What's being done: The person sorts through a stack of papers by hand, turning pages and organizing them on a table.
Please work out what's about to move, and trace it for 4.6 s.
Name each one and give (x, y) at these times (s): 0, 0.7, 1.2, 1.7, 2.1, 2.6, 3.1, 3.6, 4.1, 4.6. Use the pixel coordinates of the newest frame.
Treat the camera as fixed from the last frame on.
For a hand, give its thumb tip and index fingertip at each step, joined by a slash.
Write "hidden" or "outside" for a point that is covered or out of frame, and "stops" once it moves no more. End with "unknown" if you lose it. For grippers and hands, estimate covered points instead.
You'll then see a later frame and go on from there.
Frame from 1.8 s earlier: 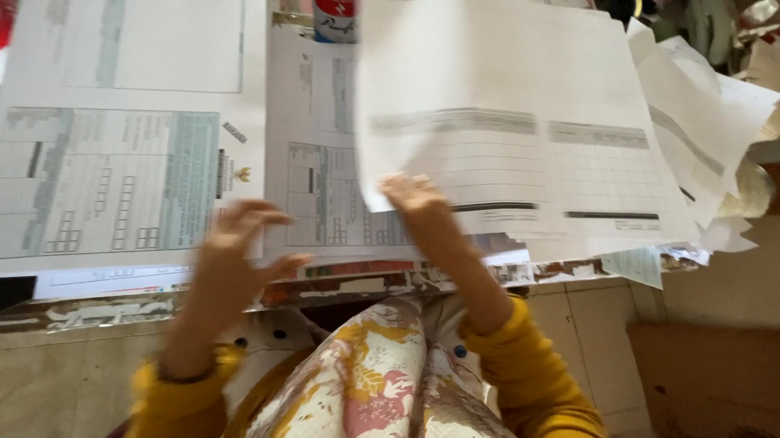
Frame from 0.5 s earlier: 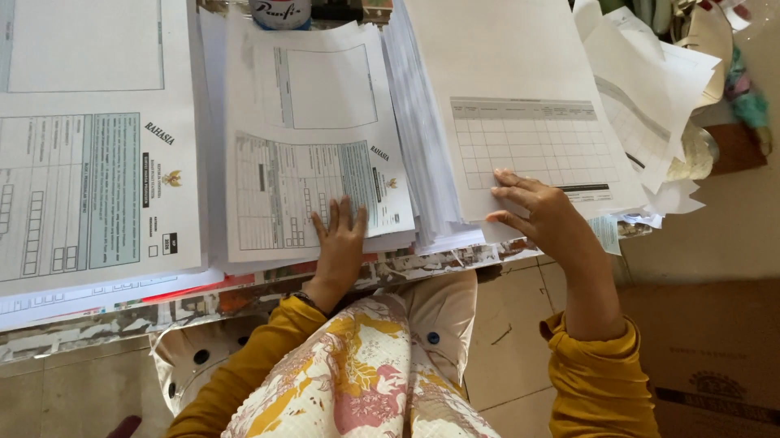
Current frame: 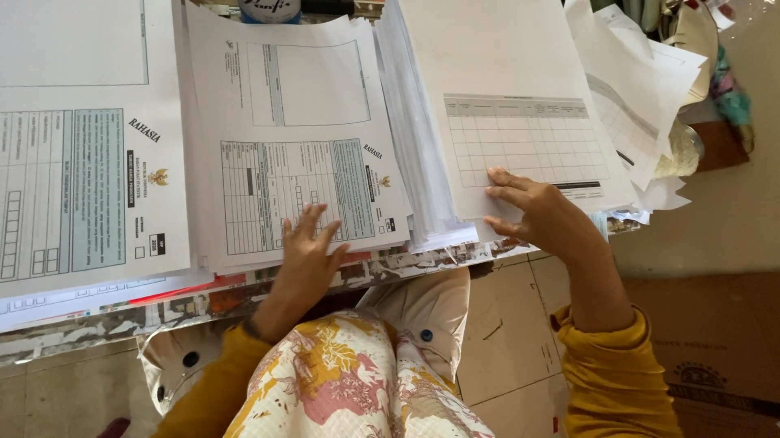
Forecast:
white sheet with grid table: (506, 92) (508, 88) (458, 88) (308, 136) (336, 132) hidden hidden hidden hidden hidden
RAHASIA form sheet: (85, 119) (85, 119) (7, 121) (17, 119) (155, 116) (300, 143) (298, 137) (298, 137) (298, 137) hidden
white sheet with grid table: hidden hidden (510, 96) (510, 96) (510, 96) (510, 96) (510, 96) (508, 92) (335, 117) (282, 142)
RAHASIA form sheet: hidden hidden hidden hidden (74, 118) (74, 118) (74, 118) (74, 118) (12, 119) (45, 118)
left hand: (349, 244)/(341, 223) (162, 282)/(116, 230) (100, 257)/(114, 256) (84, 270)/(114, 218) (231, 235)/(256, 189) (360, 270)/(365, 228) (365, 253)/(354, 229) (157, 273)/(115, 228) (86, 253)/(98, 250) (85, 257)/(99, 208)
right hand: (487, 220)/(482, 193) (492, 211)/(481, 180) (422, 183)/(406, 172) (260, 250)/(249, 227) (473, 208)/(483, 179) (492, 214)/(485, 191) (494, 217)/(484, 196) (495, 204)/(489, 170) (300, 222)/(256, 206) (352, 210)/(343, 211)

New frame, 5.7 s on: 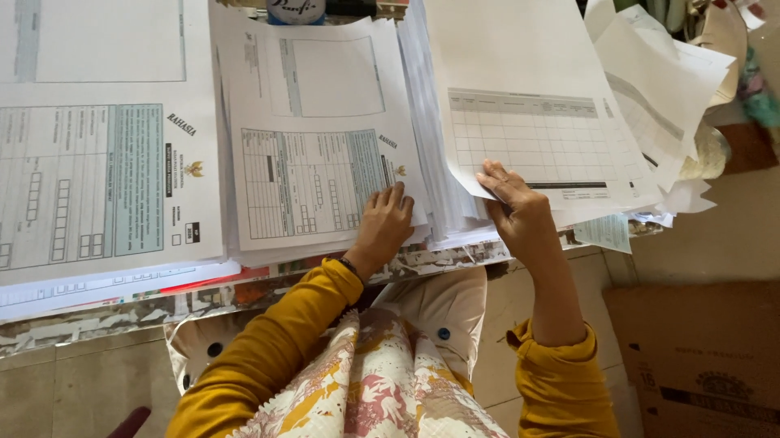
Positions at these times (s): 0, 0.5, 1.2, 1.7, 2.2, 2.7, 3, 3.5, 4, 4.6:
white sheet with grid table: (530, 92) (517, 97) (318, 135) (322, 135) (322, 135) hidden hidden hidden hidden hidden
RAHASIA form sheet: (104, 119) (104, 119) (104, 119) (104, 119) (115, 119) (325, 128) (322, 134) hidden hidden hidden
white sheet with grid table: hidden (538, 106) (538, 106) (538, 106) (538, 106) (537, 104) (531, 102) (323, 125) (332, 138) hidden
RAHASIA form sheet: hidden hidden hidden hidden hidden (90, 118) (90, 118) (90, 118) (123, 123) (322, 134)
left hand: (410, 226)/(407, 199) (412, 234)/(406, 216) (191, 290)/(155, 248) (161, 270)/(138, 240) (158, 236)/(178, 194) (357, 223)/(365, 186) (398, 244)/(375, 204) (184, 279)/(151, 242) (190, 231)/(203, 192) (382, 247)/(384, 205)
right hand: (484, 195)/(474, 174) (482, 191)/(469, 170) (273, 244)/(267, 217) (507, 227)/(513, 189) (518, 234)/(514, 200) (531, 224)/(510, 200) (524, 207)/(504, 185) (313, 228)/(268, 210) (500, 231)/(506, 177) (521, 222)/(513, 191)

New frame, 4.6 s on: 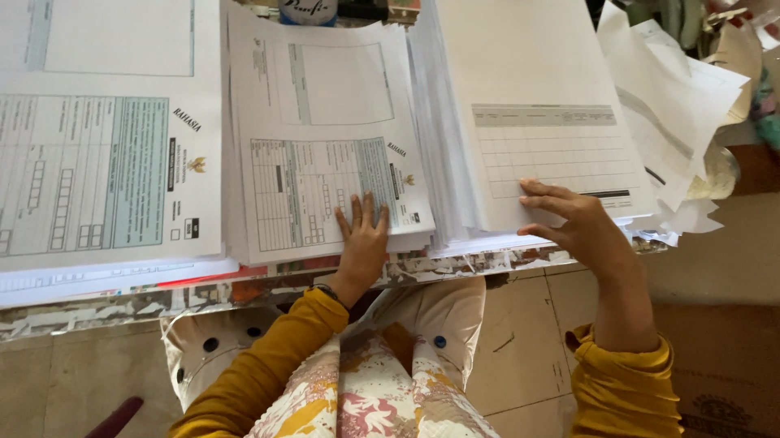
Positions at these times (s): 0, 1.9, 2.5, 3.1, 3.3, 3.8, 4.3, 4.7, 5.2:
white sheet with grid table: (539, 105) (548, 97) (548, 101) (548, 78) (532, 104) (542, 117) (554, 118) (544, 122) (544, 129)
left hand: (381, 249)/(385, 207) outside outside outside outside outside (488, 28)/outside (477, 14)/outside (492, 31)/(537, 12)
right hand: (521, 231)/(514, 199) (554, 141)/(565, 124) (572, 141)/(583, 126) (603, 46)/(622, 69) (610, 51)/(620, 69) (604, 56)/(645, 71) (595, 64)/(638, 77) (605, 50)/(636, 64) (597, 46)/(602, 62)

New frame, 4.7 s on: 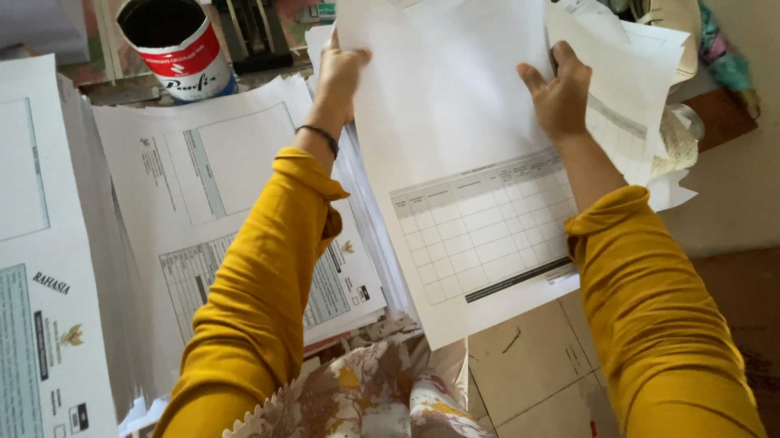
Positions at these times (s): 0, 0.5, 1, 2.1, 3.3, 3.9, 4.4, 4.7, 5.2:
white sheet with grid table: (469, 158) (469, 169) (472, 181) (454, 171) (470, 166) (390, 260) (390, 260) (390, 260) (424, 227)
RAHASIA form sheet: (43, 249) (43, 249) (43, 249) (43, 249) (43, 249) (43, 249) (43, 249) (43, 249) outside
left hand: (369, 57)/(356, 15) (382, 81)/(418, 59) (389, 85)/(424, 34) (349, 91)/(320, 37) (434, 213)/(394, 169) (148, 415)/(163, 375) outside outside outside
right hand: (517, 63)/(552, 75) (508, 59)/(521, 70) (510, 61)/(544, 76) (498, 59)/(515, 34) (570, 170)/(576, 149) unknown

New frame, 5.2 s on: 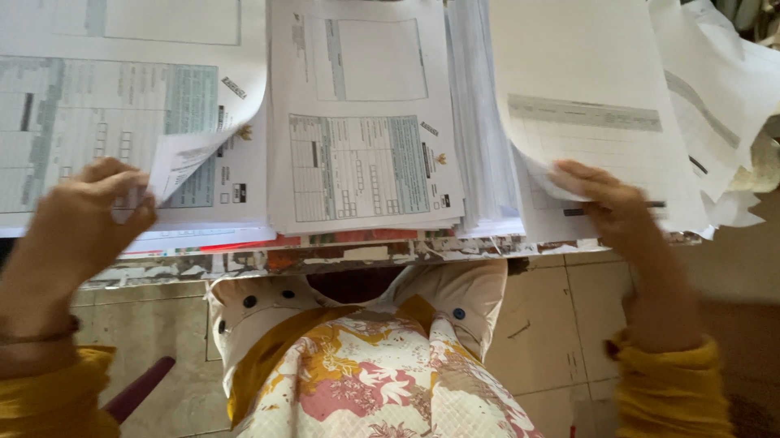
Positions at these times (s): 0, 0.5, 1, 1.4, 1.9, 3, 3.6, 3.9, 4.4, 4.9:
white sheet with grid table: (585, 100) (360, 89) (400, 106) hidden hidden hidden hidden hidden hidden hidden
RAHASIA form sheet: (128, 79) (114, 67) (237, 94) (372, 110) (361, 111) hidden hidden hidden hidden hidden
white sheet with grid table: hidden (588, 107) (588, 107) (588, 107) (586, 107) (359, 115) hidden hidden hidden hidden
RAHASIA form sheet: hidden hidden (134, 76) (134, 76) (134, 76) (173, 75) (367, 108) (360, 113) hidden hidden
white sheet with grid table: hidden hidden hidden hidden hidden (592, 109) (591, 108) (554, 101) (365, 115) (366, 117)
RAHASIA form sheet: hidden hidden hidden hidden hidden hidden (133, 77) (133, 77) (133, 77) (165, 79)
left hand: (155, 206)/(151, 188) (164, 217)/(168, 162) (275, 183)/(306, 145) (378, 213)/(404, 178) (386, 225)/(388, 196) (161, 198)/(188, 149) (379, 216)/(401, 181) (403, 236)/(392, 193) (209, 231)/(180, 199) (166, 212)/(166, 172)
right hand: (585, 206)/(552, 184) (350, 190)/(309, 174) (423, 208)/(430, 166) (579, 246)/(579, 199) (596, 229)/(592, 189) (402, 225)/(406, 179) (585, 233)/(574, 199) (517, 194)/(505, 173) (339, 218)/(317, 194) (552, 243)/(563, 195)

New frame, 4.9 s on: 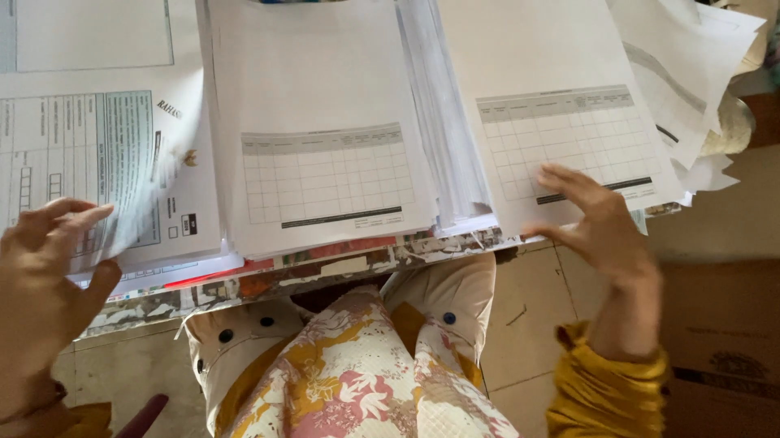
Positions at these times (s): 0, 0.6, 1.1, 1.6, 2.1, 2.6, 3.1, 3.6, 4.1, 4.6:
RAHASIA form sheet: (97, 107) (310, 108) (320, 123) hidden hidden hidden hidden hidden hidden hidden
white sheet with grid table: (551, 92) (551, 92) (518, 91) (327, 118) (322, 121) (322, 121) hidden hidden hidden hidden
RAHASIA form sheet: hidden (66, 109) (66, 109) (66, 109) (107, 99) (297, 107) (318, 128) (318, 128) hidden hidden
white sheet with grid table: hidden hidden (552, 92) (552, 92) (552, 92) (552, 92) (546, 96) (328, 113) (271, 149) (271, 149)
RAHASIA form sheet: hidden hidden hidden hidden hidden (66, 112) (66, 112) (66, 112) (95, 108) (360, 120)
left hand: (109, 251)/(103, 208) (332, 222)/(359, 181) (355, 245)/(359, 212) (183, 274)/(142, 234) (119, 253)/(108, 212) (317, 226)/(355, 177) (374, 248)/(356, 208) (166, 268)/(132, 237) (138, 229)/(155, 190) (356, 232)/(370, 192)
right hand: (524, 235)/(530, 183) (550, 233)/(541, 191) (494, 187)/(469, 171) (314, 233)/(283, 205) (519, 235)/(523, 183) (548, 242)/(543, 190) (558, 209)/(536, 186) (336, 207)/(292, 197) (433, 226)/(443, 180) (550, 238)/(539, 191)

